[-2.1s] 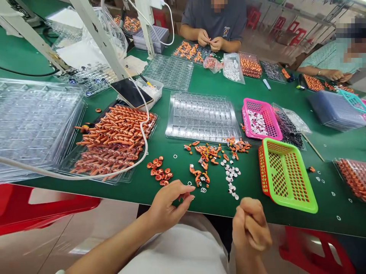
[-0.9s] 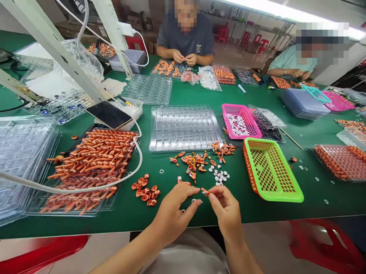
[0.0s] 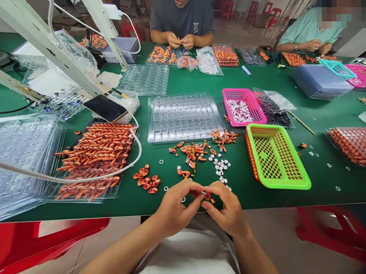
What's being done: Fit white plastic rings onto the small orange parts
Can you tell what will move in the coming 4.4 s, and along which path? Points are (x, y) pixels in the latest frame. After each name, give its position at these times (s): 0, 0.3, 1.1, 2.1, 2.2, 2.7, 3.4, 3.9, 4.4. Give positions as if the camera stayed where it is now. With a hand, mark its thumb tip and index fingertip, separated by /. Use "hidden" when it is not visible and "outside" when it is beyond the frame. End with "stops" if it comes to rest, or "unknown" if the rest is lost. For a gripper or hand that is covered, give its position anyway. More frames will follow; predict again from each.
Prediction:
small orange plastic part: (208, 197) (207, 195) (203, 194) (199, 194) (201, 196) (204, 210) (202, 220) (198, 215) (198, 214)
white plastic ring: (204, 193) (203, 191) hidden (199, 189) (201, 191) (201, 207) (198, 218) (196, 213) (195, 213)
left hand: (202, 195)/(205, 194) (201, 194)/(205, 194) (198, 196)/(205, 194) (195, 194)/(200, 190) (196, 194)/(201, 190) (202, 204)/(203, 201) (200, 214)/(196, 217) (196, 208)/(192, 212) (195, 208)/(193, 213)
right hand: (205, 201)/(204, 191) (206, 198)/(207, 197) (209, 195)/(206, 197) (202, 193)/(201, 195) (204, 193)/(203, 196) (202, 205)/(202, 206) (199, 216)/(202, 216) (199, 212)/(200, 215) (198, 212)/(199, 215)

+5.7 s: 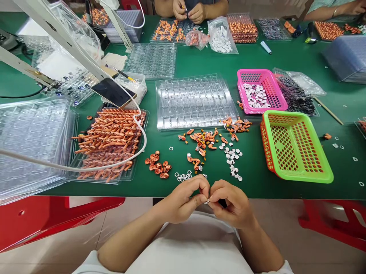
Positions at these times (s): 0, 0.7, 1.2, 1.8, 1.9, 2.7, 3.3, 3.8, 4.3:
small orange plastic part: (210, 201) (210, 197) (211, 194) (211, 192) (212, 192) (212, 192) (219, 192) stops
white plastic ring: (207, 201) (207, 198) (208, 195) (207, 192) (206, 193) (204, 187) (185, 161) (172, 144) hidden
left hand: (207, 195)/(205, 201) (206, 191)/(206, 196) (206, 189)/(207, 194) (204, 188)/(205, 193) (204, 188)/(205, 193) (200, 184)/(200, 189) (167, 121)/(168, 125) (170, 141)/(170, 138) (179, 154)/(181, 154)
right hand: (212, 201)/(211, 204) (213, 197)/(211, 199) (213, 195)/(212, 198) (209, 195)/(212, 193) (208, 195)/(213, 191) (213, 188)/(214, 193) (220, 188)/(220, 195) (221, 188)/(222, 196) (221, 188)/(222, 192)

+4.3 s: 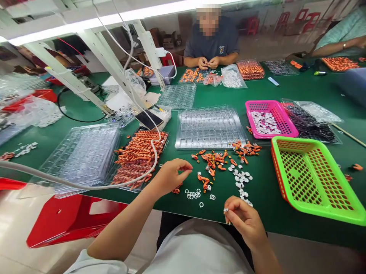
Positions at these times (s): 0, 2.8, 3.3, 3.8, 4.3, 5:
small orange plastic part: (228, 215) (215, 210) (220, 214) (223, 208) (226, 211) (226, 212)
white plastic ring: hidden (211, 190) (212, 197) (219, 203) (219, 207) (219, 208)
left hand: (190, 171)/(192, 171) (216, 196)/(215, 191) (215, 203)/(217, 197) (218, 208)/(224, 204) (218, 208)/(224, 204) (218, 210)/(223, 208)
right hand: (227, 210)/(228, 215) (219, 214)/(216, 218) (225, 217)/(225, 220) (223, 205)/(224, 212) (221, 206)/(224, 213) (221, 208)/(224, 214)

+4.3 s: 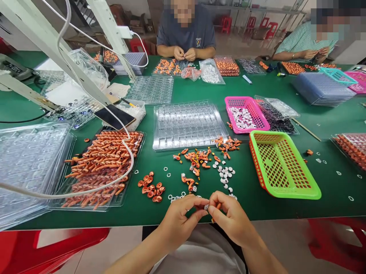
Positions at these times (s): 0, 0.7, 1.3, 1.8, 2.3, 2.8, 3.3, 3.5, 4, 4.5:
left hand: (205, 208)/(211, 204) (206, 211)/(211, 207) (203, 212)/(211, 212) (203, 212)/(212, 213) (205, 212)/(212, 211) (205, 214)/(212, 214) (209, 214)/(209, 210) (211, 216)/(209, 209) (210, 214)/(208, 212) (205, 210)/(207, 213)
right hand: (209, 205)/(212, 212) (208, 207)/(212, 213) (208, 211)/(212, 217) (208, 212)/(213, 218) (208, 213)/(214, 216) (208, 214)/(214, 214) (211, 213)/(212, 210) (213, 211)/(214, 211) (214, 220)/(214, 212) (211, 219)/(208, 209)

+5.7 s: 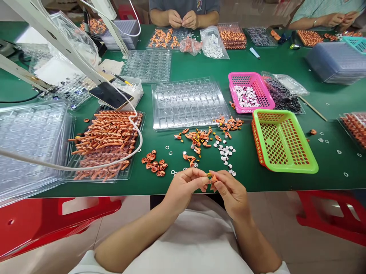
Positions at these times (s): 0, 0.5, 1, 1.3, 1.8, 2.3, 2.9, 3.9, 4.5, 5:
small orange plastic part: (212, 179) (209, 176) (210, 177) (210, 180) (210, 180) (210, 180) (209, 177) (208, 176) (205, 177) (203, 178)
left hand: (209, 178)/(207, 179) (206, 175)/(205, 174) (204, 173)/(204, 173) (206, 175)/(205, 174) (207, 175)/(205, 174) (206, 175)/(204, 174) (206, 176)/(204, 175) (206, 176)/(204, 174) (206, 179)/(207, 171) (206, 181)/(206, 174)
right hand: (216, 182)/(209, 174) (213, 183)/(215, 177) (212, 185)/(214, 175) (211, 188)/(215, 176) (211, 188)/(214, 177) (213, 189)/(214, 181) (213, 184)/(211, 178) (211, 182)/(209, 180) (211, 183)/(209, 178) (212, 183)/(208, 178)

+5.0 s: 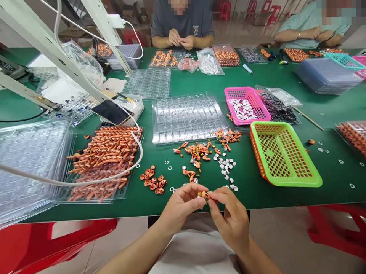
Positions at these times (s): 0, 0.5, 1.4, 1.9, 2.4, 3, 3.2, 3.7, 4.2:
small orange plastic part: (204, 196) (200, 190) (195, 187) (195, 187) (205, 198) (215, 195) (213, 196) stops
left hand: (207, 200)/(206, 191) (203, 194)/(202, 187) (196, 189)/(198, 185) (196, 189)/(197, 185) (206, 201)/(208, 196) (214, 205)/(217, 194) (213, 205)/(215, 193) (211, 205)/(213, 193) (210, 205)/(212, 193)
right hand: (213, 200)/(208, 196) (217, 205)/(211, 196) (209, 200)/(202, 188) (208, 201)/(201, 190) (212, 202)/(208, 199) (219, 197)/(214, 195) (216, 197)/(213, 196) stops

